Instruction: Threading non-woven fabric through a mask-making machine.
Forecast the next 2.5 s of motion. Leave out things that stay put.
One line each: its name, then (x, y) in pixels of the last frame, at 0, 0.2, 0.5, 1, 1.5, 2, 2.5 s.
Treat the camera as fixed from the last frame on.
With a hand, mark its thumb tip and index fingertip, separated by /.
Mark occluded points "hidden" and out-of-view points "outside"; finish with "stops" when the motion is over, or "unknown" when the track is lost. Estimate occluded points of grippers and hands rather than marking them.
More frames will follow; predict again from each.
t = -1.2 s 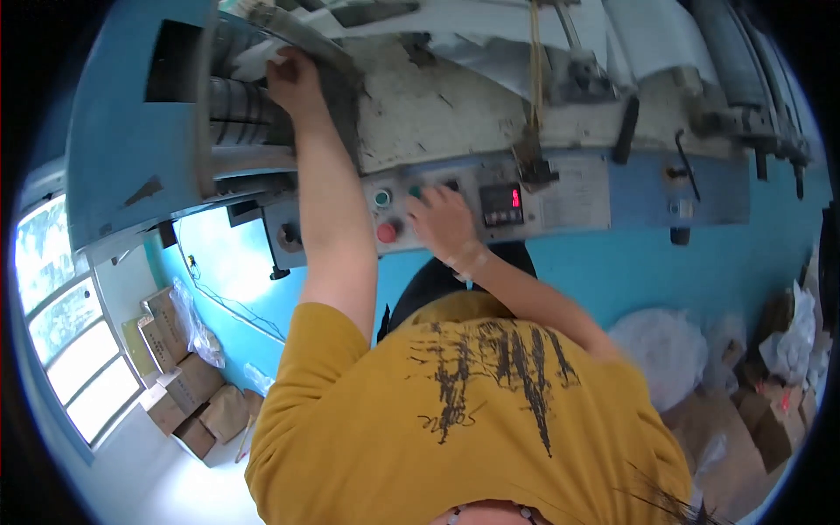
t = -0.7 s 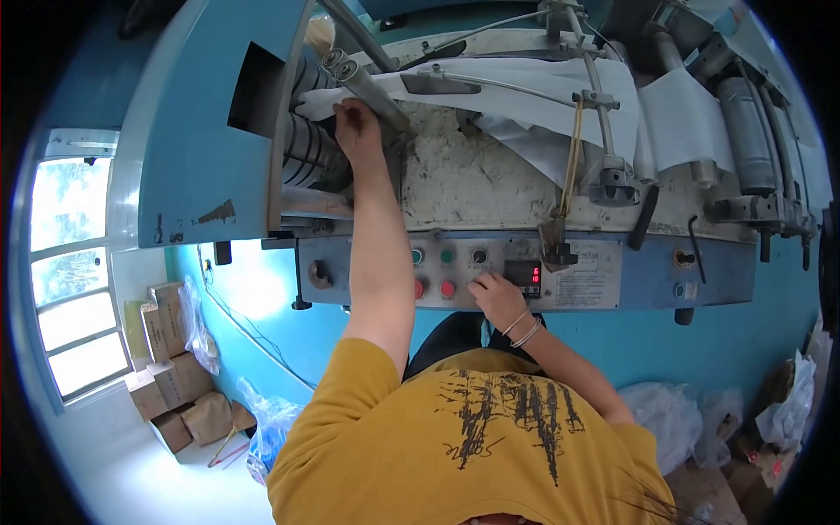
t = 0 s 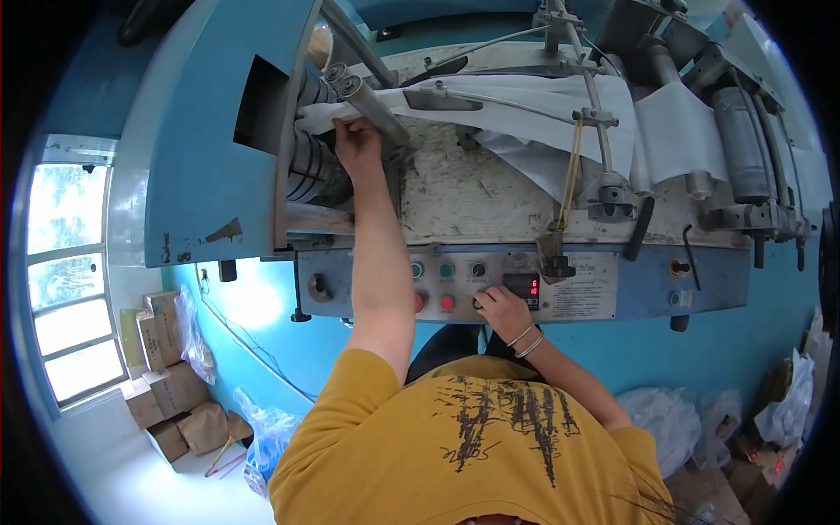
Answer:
left hand: (330, 120)/(340, 111) (328, 122)/(337, 111) (328, 122)/(337, 110) (326, 123)/(335, 112) (327, 132)/(336, 124) (348, 132)/(366, 129) (468, 143)/(486, 146)

